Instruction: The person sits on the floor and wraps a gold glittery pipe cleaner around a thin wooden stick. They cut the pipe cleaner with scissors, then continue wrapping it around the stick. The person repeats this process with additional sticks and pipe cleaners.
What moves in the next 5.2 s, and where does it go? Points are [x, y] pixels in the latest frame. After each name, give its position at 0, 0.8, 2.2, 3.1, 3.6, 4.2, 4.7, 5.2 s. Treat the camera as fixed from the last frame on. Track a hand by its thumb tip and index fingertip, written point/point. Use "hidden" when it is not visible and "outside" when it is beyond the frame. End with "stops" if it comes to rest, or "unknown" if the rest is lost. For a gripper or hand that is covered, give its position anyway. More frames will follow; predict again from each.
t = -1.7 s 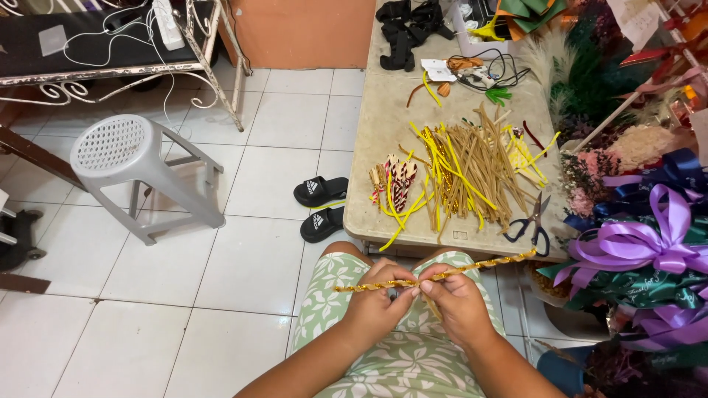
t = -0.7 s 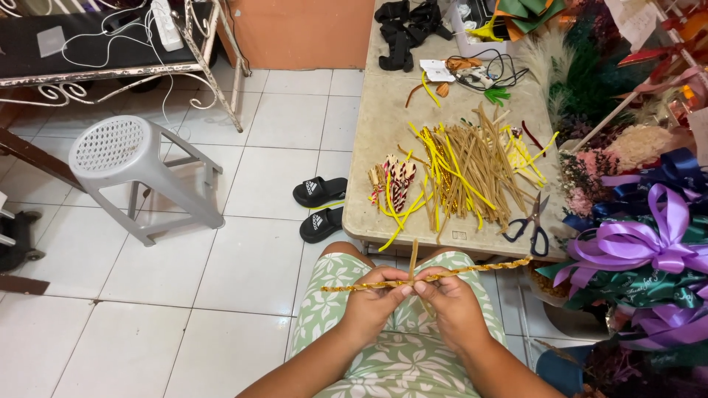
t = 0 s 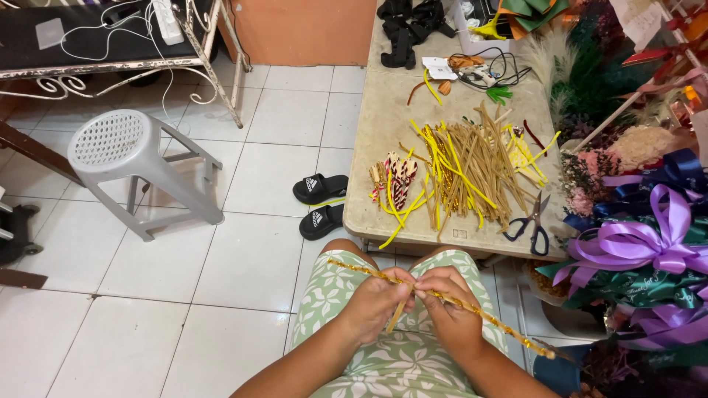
long gold glittery twisted pipe cleaner stem: [431, 293] [431, 283] [394, 263] [370, 251] [358, 244] [402, 277] [411, 281] [411, 276]
short tan pipe cleaner: hidden hidden hidden [449, 226] [454, 254] [424, 250] [421, 255] [418, 268]
left hand: [407, 287]/[411, 284] [411, 287]/[407, 281] [389, 265]/[393, 269] [363, 256]/[367, 256] [352, 246]/[360, 247] [404, 280]/[407, 284] [420, 292]/[426, 295] [415, 281]/[428, 294]
right hand: [421, 291]/[416, 288] [418, 287]/[418, 282] [388, 295]/[389, 306] [443, 230]/[442, 228] [449, 248]/[463, 260] [419, 260]/[429, 239] [417, 270]/[408, 257] [410, 269]/[406, 258]

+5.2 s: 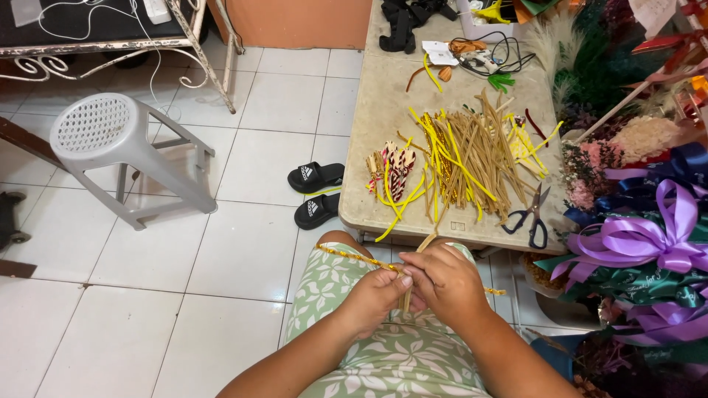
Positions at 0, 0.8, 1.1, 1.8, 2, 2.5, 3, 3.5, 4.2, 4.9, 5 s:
long gold glittery twisted pipe cleaner stem: [407, 273] [406, 269] [406, 270] [402, 269] [406, 273] [402, 269] [404, 268] [405, 269] [406, 270] [380, 259] [372, 252]
short tan pipe cleaner: [415, 265] [409, 266] [414, 259] [403, 256] [404, 277] [411, 291] [417, 257] [407, 262] [405, 277] hidden hidden
left hand: [411, 278]/[424, 291] [396, 273]/[404, 278] [406, 275]/[409, 285] [404, 274]/[404, 272] [401, 275]/[403, 272] [402, 274]/[398, 278] [407, 275]/[409, 275] [402, 275]/[400, 274] [404, 277]/[398, 298] [373, 260]/[385, 273] [367, 255]/[379, 268]
right hand: [407, 267]/[403, 256] [415, 270]/[410, 263] [417, 270]/[410, 262] [418, 270]/[408, 261] [419, 272]/[415, 271] [411, 278]/[404, 268] [410, 270]/[423, 264] [417, 273]/[409, 263] [416, 270]/[412, 265] [475, 236]/[474, 223] [486, 219]/[484, 210]

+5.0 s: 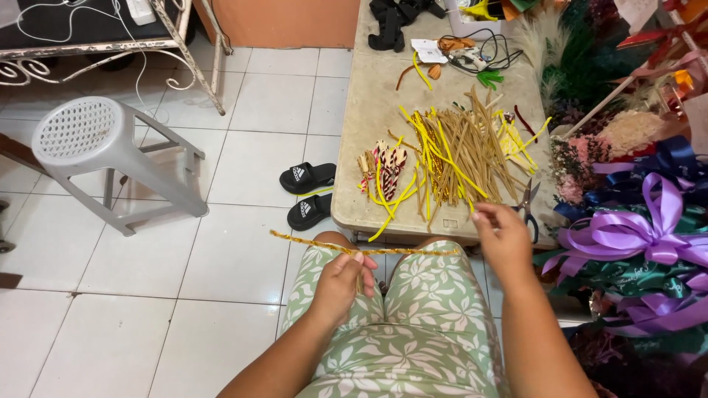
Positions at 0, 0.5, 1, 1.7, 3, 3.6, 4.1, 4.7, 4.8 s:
long gold glittery twisted pipe cleaner stem: [365, 252] [372, 249] [371, 245] [350, 237] [396, 262] stops
short tan pipe cleaner: hidden hidden [435, 210] [430, 246] [403, 245] [401, 245] [394, 248] [405, 293] [406, 293]
left hand: [361, 255]/[373, 267] [366, 253]/[382, 261] [360, 250]/[376, 255] [350, 242]/[365, 246] [401, 269]/[409, 287] [397, 269]/[394, 290] [397, 269]/[401, 291] [391, 269]/[393, 291] [392, 267]/[394, 287]
right hand: [478, 216]/[475, 207] [413, 231]/[415, 211] [428, 218]/[431, 206] [453, 239]/[446, 238] [408, 262]/[401, 245] [405, 264]/[396, 252] [405, 268]/[399, 258] [407, 277]/[396, 258] [408, 279]/[397, 267]

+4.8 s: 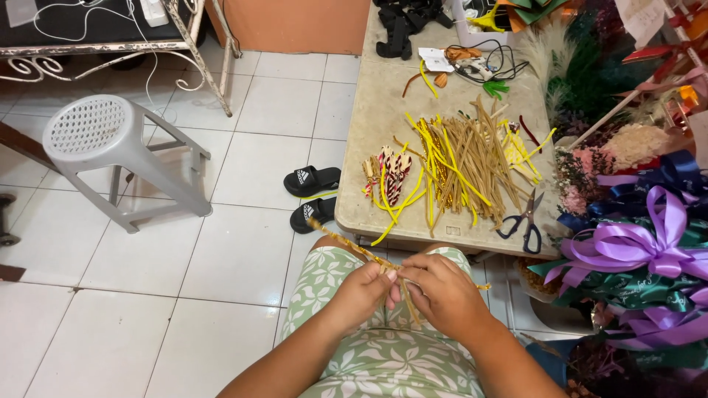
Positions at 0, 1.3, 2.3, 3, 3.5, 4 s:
long gold glittery twisted pipe cleaner stem: [396, 269] [402, 273] [398, 280] [376, 254] [379, 258] [391, 261]
short tan pipe cleaner: [408, 298] [404, 250] [393, 286] hidden hidden hidden
left hand: [394, 271]/[395, 292] [403, 281]/[407, 293] [405, 292]/[406, 307] [380, 265]/[388, 263] [374, 265]/[381, 272] [385, 270]/[392, 278]

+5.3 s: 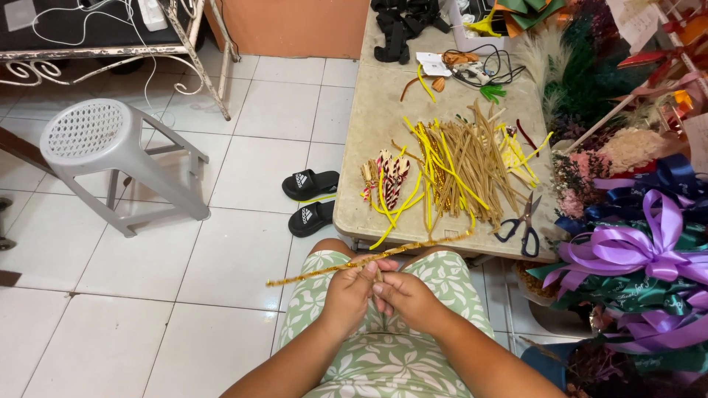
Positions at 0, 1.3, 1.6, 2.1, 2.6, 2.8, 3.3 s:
long gold glittery twisted pipe cleaner stem: [374, 258] [350, 249] [350, 249] [362, 251] [395, 275] stops
short tan pipe cleaner: hidden [439, 215] [435, 226] [416, 292] [409, 267] [400, 268] [402, 263]
left hand: [375, 262]/[391, 269] [354, 253]/[369, 256] [355, 253]/[371, 254] [370, 254]/[382, 263] [402, 287]/[412, 288] stops
right hand: [375, 286]/[380, 307] [424, 236]/[425, 225] [446, 224]/[439, 217] [448, 282]/[439, 289] [427, 255]/[419, 238] [412, 269]/[400, 247] [406, 271]/[392, 262]

